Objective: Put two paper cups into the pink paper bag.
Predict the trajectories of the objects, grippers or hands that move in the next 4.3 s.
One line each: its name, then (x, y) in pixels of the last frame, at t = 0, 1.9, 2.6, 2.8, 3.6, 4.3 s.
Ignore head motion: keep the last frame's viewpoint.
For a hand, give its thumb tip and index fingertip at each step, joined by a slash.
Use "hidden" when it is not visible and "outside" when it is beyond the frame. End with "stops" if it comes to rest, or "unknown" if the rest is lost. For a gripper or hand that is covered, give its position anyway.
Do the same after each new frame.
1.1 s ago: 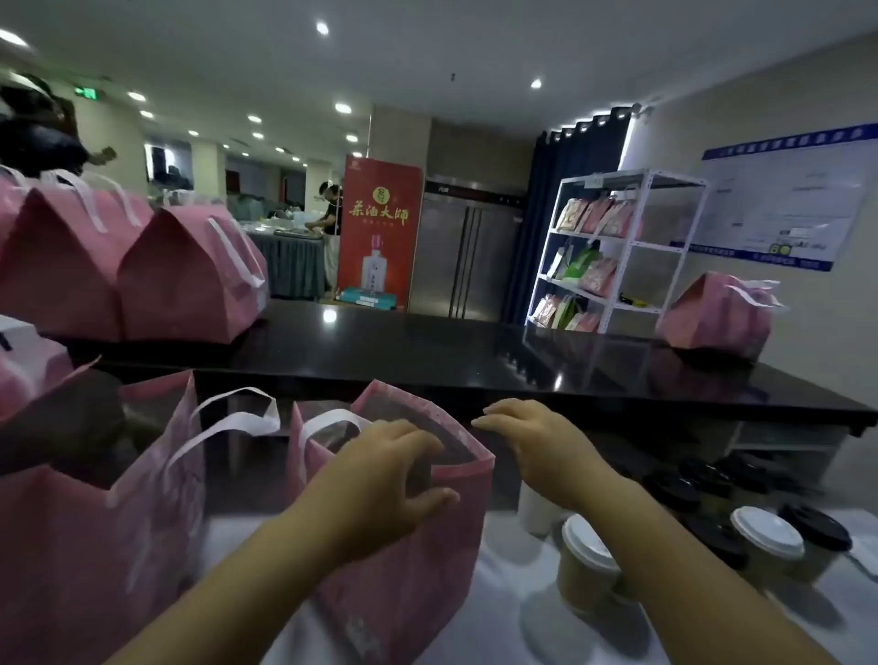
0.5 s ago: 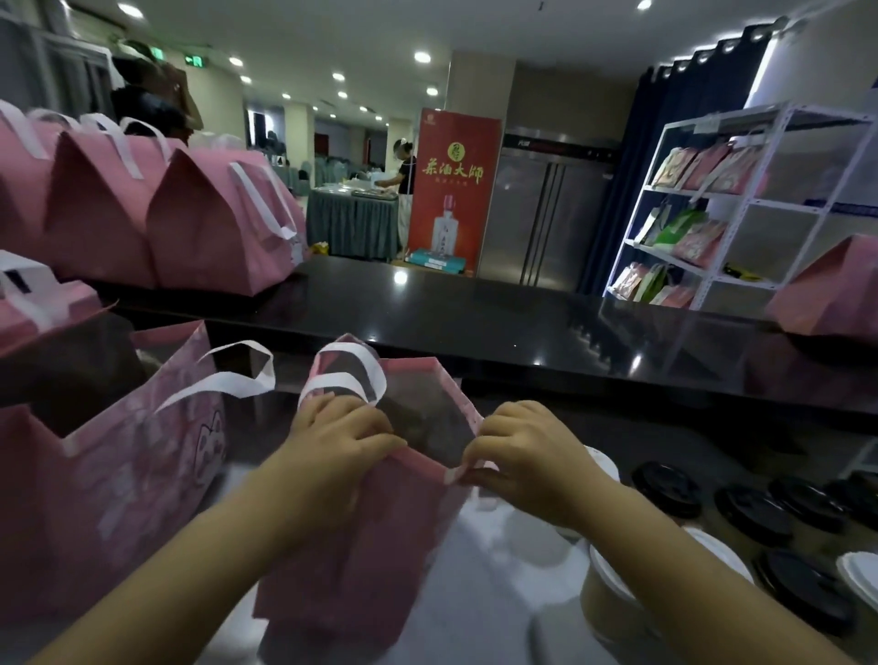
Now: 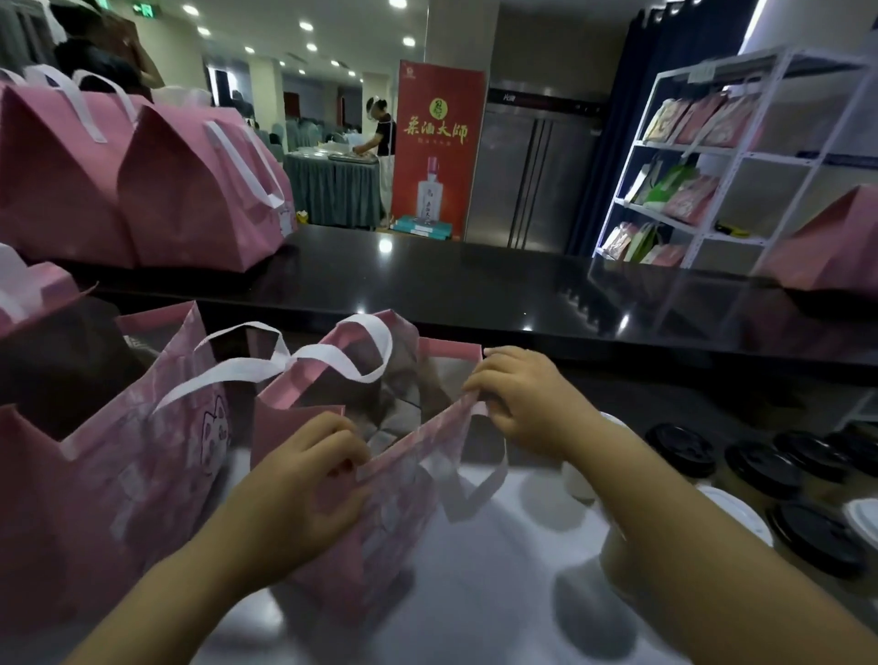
pink cat-print bag with white handles: (373, 473) (438, 462) (440, 450) (430, 446) (427, 455) (452, 433)
brown paper cup with white lid: (624, 562) (586, 304) (455, 430) (418, 441) (403, 468) (404, 460)
left hand: (370, 494)/(370, 475) (368, 394)/(371, 384) (343, 422)/(376, 359) (346, 416)/(374, 338) (355, 395)/(372, 354) (503, 363)/(516, 348)
right hand: (481, 400)/(460, 389) (609, 278)/(582, 237) (464, 451)/(413, 402) (434, 464)/(380, 413) (416, 457)/(368, 435) (594, 428)/(586, 391)

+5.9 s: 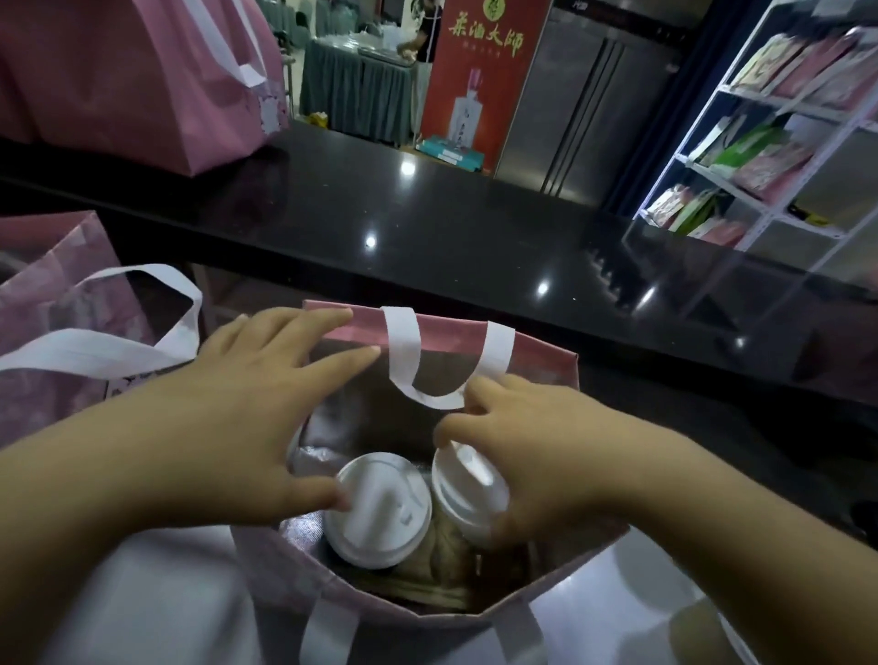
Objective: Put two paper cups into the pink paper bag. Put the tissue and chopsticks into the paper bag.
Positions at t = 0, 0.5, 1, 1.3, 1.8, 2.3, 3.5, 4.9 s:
pink cat-print bag with white handles: (425, 514) (422, 527) (410, 519) (429, 480) stops
white paper cup with white lid: (471, 491) (454, 519) (466, 518) (514, 539) hidden hidden hidden hidden
left hand: (350, 504)/(385, 338) (359, 500)/(387, 333) (362, 419)/(358, 356) (484, 447)/(485, 374) outside outside outside outside
right hand: (475, 536)/(424, 439) (480, 538)/(426, 462) (462, 519)/(428, 459) (604, 468)/(592, 415) outside outside outside outside

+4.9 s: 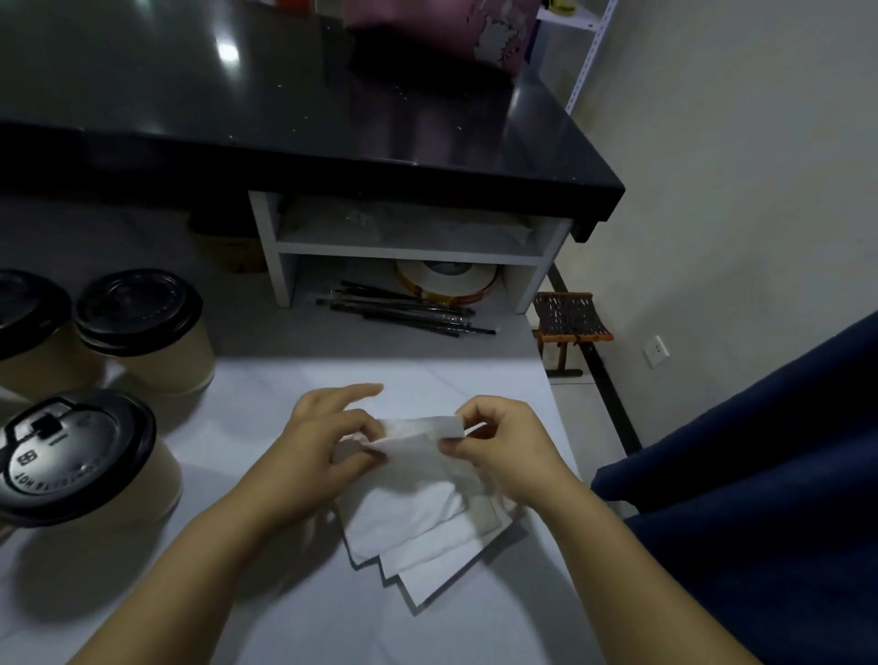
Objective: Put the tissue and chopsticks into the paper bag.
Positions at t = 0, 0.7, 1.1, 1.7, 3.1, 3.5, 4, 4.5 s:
white tissue: (409, 473) (379, 410) (370, 411) (360, 413) hidden hidden hidden hidden
black wrapped chopsticks: (409, 315) (409, 324) (416, 335) (432, 333) outside hidden hidden outside
left hand: (381, 456)/(380, 453) (363, 386)/(363, 355) (355, 393)/(361, 363) (342, 393)/(346, 365) unknown
right hand: (436, 445)/(450, 438) (474, 341)/(476, 328) (460, 367)/(472, 361) (517, 343)/(499, 348) outside unknown

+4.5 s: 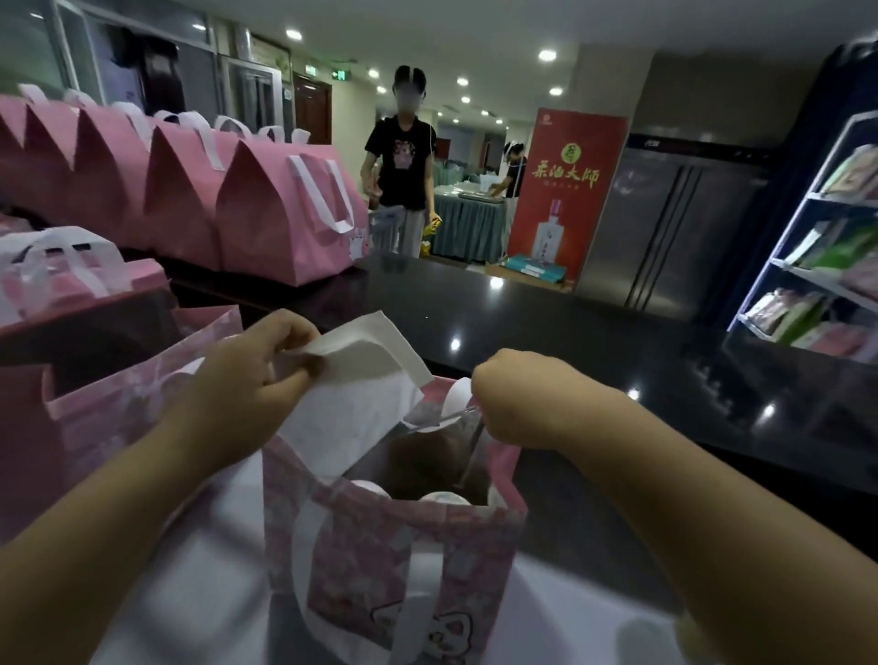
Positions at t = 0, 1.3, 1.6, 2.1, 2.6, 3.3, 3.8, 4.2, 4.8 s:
pink cat-print bag with white handles: (391, 528) (390, 512) (386, 515) (392, 515) (399, 514) (405, 506) (415, 501) (409, 501) (408, 511)
white tissue: (350, 394) (397, 452) (374, 460) stops
black wrapped chopsticks: (466, 432) (425, 486) stops
left hand: (317, 360)/(323, 358) (322, 411)/(346, 404) (333, 415)/(348, 404) (301, 492)/(342, 398) (335, 464)/(358, 443) (385, 416)/(400, 373) (387, 416)/(397, 366) (381, 360)/(387, 361) (370, 364)/(371, 363)
right hand: (489, 406)/(506, 414) (434, 417)/(428, 423) (406, 433)/(427, 423) (436, 534)/(471, 493) (456, 506)/(462, 475) (473, 422)/(478, 389) (468, 371)/(489, 375) (443, 394)/(463, 387) (471, 387)/(479, 377)

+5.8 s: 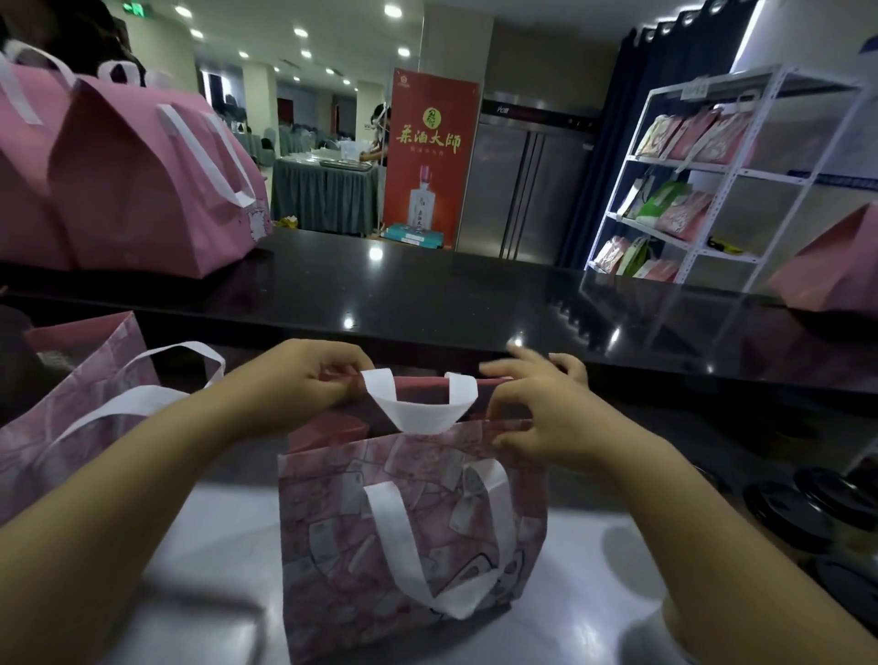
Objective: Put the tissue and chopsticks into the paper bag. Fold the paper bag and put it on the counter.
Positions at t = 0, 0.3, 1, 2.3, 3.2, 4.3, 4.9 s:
pink cat-print bag with white handles: (412, 514) (412, 522) (409, 541) (403, 555) (527, 271) (455, 253) (445, 238)
left hand: (369, 380)/(384, 389) (382, 410)/(386, 408) (328, 491)/(349, 474) (330, 460)/(340, 454) (420, 145)/(428, 104) (422, 245)/(420, 220) (385, 252)/(372, 232)
right hand: (487, 442)/(488, 432) (504, 432)/(492, 420) (514, 462)/(494, 451) (506, 459)/(498, 461) (677, 145)/(675, 132) (498, 260)/(500, 232) (478, 227)/(480, 215)

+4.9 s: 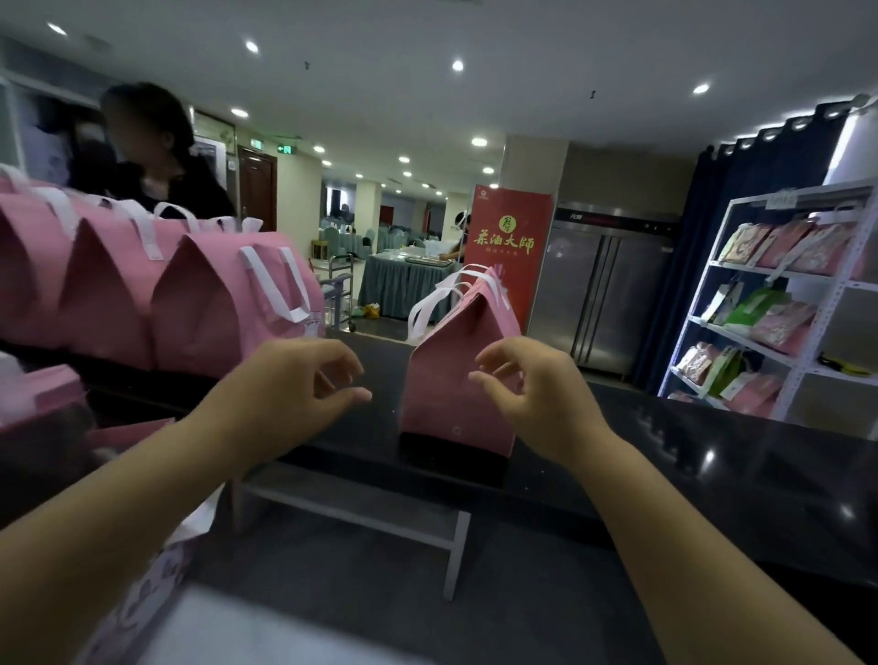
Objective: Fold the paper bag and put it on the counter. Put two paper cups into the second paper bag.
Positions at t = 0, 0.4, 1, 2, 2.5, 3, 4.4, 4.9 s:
pink cat-print bag with white handles: (130, 576) (130, 576) outside (315, 658) (314, 643) (314, 643) outside outside
brown paper cup with white lid: outside outside outside outside outside outside (312, 566) (261, 602)
left hand: (369, 400)/(361, 379) (76, 587)/(66, 559) outside (190, 591)/(219, 555) outside/(393, 654) outside (209, 542)/(235, 526) (145, 589)/(202, 532)
right hand: (471, 375)/(476, 362) (228, 525)/(243, 514) (152, 482)/(112, 481) (355, 651)/(342, 640) outside outside (299, 587)/(307, 494) (260, 632)/(248, 537)

